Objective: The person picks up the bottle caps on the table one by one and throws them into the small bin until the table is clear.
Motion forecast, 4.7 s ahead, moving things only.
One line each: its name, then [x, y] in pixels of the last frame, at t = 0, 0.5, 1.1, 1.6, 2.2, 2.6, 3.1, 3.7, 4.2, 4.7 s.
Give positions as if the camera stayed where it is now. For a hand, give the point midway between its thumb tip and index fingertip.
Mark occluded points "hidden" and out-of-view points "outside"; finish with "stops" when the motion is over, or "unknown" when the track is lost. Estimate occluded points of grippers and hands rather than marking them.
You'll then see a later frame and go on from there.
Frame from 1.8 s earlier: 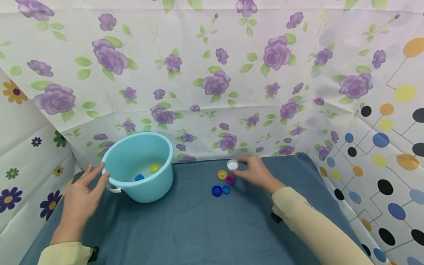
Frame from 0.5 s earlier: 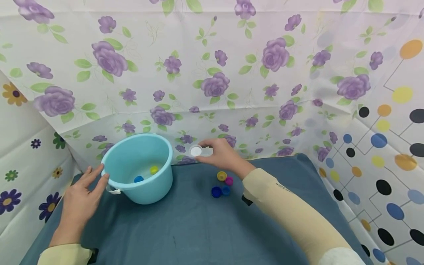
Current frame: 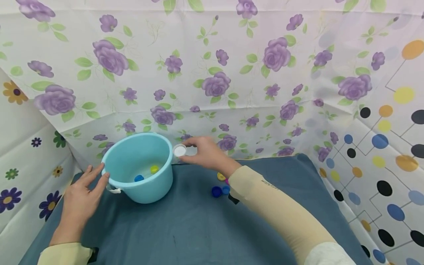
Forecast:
white bottle cap: [180, 151] [166, 153] [149, 161] [148, 162] hidden hidden hidden hidden hidden hidden
right hand: [178, 152] [165, 155] [149, 162] [148, 164] [149, 163] [154, 161] [184, 153] [227, 162] [233, 172] [230, 177]

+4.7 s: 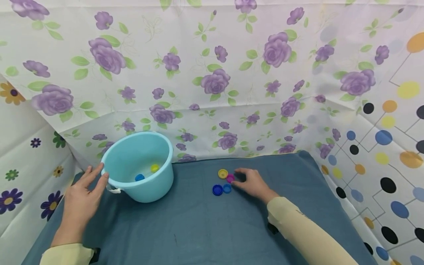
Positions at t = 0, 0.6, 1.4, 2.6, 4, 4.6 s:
pink bottle cap: [231, 178] [231, 178] [230, 179] [235, 176] [213, 149] [189, 144]
right hand: [230, 175] [227, 177] [227, 177] [231, 176] [211, 151] [187, 147]

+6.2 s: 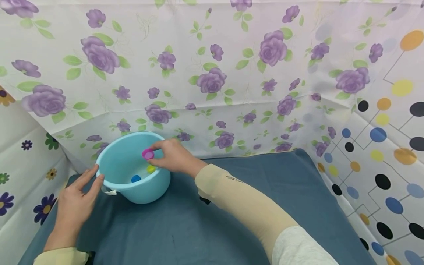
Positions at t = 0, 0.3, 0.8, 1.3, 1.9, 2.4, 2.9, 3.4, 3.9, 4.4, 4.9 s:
pink bottle cap: [148, 154] [153, 168] hidden hidden hidden hidden hidden hidden hidden hidden hidden
right hand: [148, 156] [148, 156] [150, 156] [169, 150] [206, 149] [219, 158] [222, 166] [220, 169] [218, 170] stops

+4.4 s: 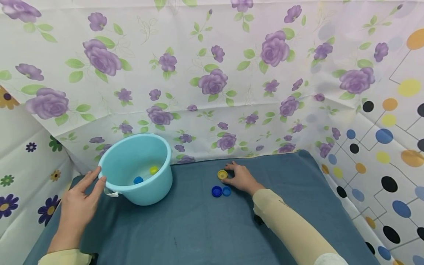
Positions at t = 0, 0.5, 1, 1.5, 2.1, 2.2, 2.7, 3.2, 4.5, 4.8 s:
golden yellow bottle cap: [223, 174] [223, 174] [223, 175] [226, 174] [231, 171] [231, 170] [226, 165] [216, 160] [182, 150] [169, 150]
right hand: [220, 173] [220, 174] [221, 175] [224, 175] [228, 172] [228, 171] [224, 166] [214, 162] [182, 152] [169, 152]

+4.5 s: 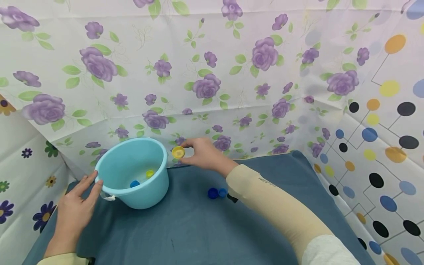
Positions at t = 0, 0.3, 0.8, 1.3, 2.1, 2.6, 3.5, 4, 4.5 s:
golden yellow bottle cap: [178, 152] [165, 153] [147, 161] [144, 165] [142, 181] stops
right hand: [178, 154] [165, 154] [149, 162] [145, 167] [145, 167] [147, 166] [187, 154] [206, 158] [216, 168]

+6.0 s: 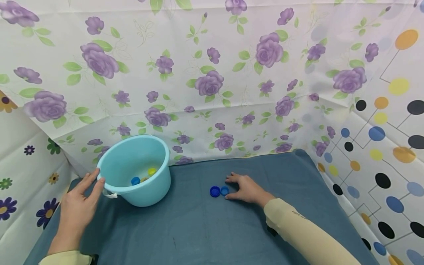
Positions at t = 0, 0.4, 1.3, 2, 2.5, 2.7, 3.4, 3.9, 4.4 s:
light blue bottle cap: [225, 191] [225, 191] [224, 191] [227, 186] [227, 180] [227, 177] [221, 169] [211, 160] [194, 154]
right hand: [222, 187] [222, 188] [222, 190] [224, 184] [224, 179] [224, 178] [218, 169] [209, 162] [192, 156]

